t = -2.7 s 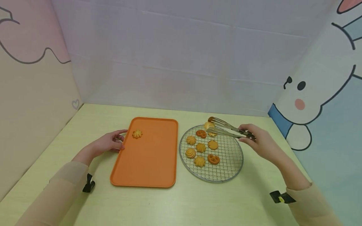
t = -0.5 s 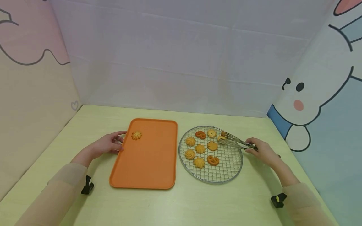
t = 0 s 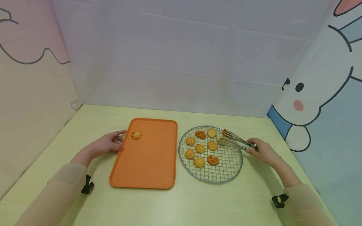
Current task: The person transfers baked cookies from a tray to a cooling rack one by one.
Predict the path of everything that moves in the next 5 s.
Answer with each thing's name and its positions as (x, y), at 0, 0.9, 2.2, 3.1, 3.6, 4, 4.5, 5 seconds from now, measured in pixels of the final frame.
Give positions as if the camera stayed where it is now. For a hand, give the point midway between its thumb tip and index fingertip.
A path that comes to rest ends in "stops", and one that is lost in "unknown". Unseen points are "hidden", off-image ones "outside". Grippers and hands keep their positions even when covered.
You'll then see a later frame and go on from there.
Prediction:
metal tongs: (242, 143) (239, 137) (212, 123) (183, 125) (169, 129) (162, 132) (157, 138) (155, 140)
right hand: (245, 146) (243, 141) (215, 126) (186, 127) (172, 131) (164, 134) (159, 139) (157, 142)

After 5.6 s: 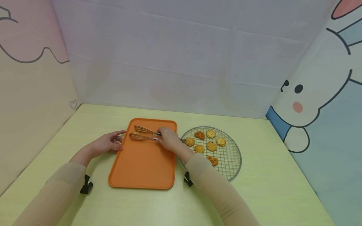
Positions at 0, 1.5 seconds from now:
metal tongs: (153, 135) (160, 135)
right hand: (155, 137) (163, 137)

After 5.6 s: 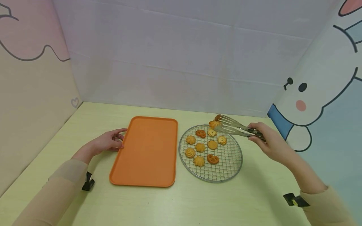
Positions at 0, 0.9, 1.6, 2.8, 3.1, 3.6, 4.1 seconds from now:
metal tongs: (242, 129) (252, 146) (251, 151) (251, 151) (252, 146) (249, 137) (248, 130)
golden flower-shaped cookie: (215, 125) (226, 145) (226, 150) (225, 154) stops
right hand: (247, 133) (256, 148) (254, 153) (255, 153) (255, 148) (253, 140) (252, 134)

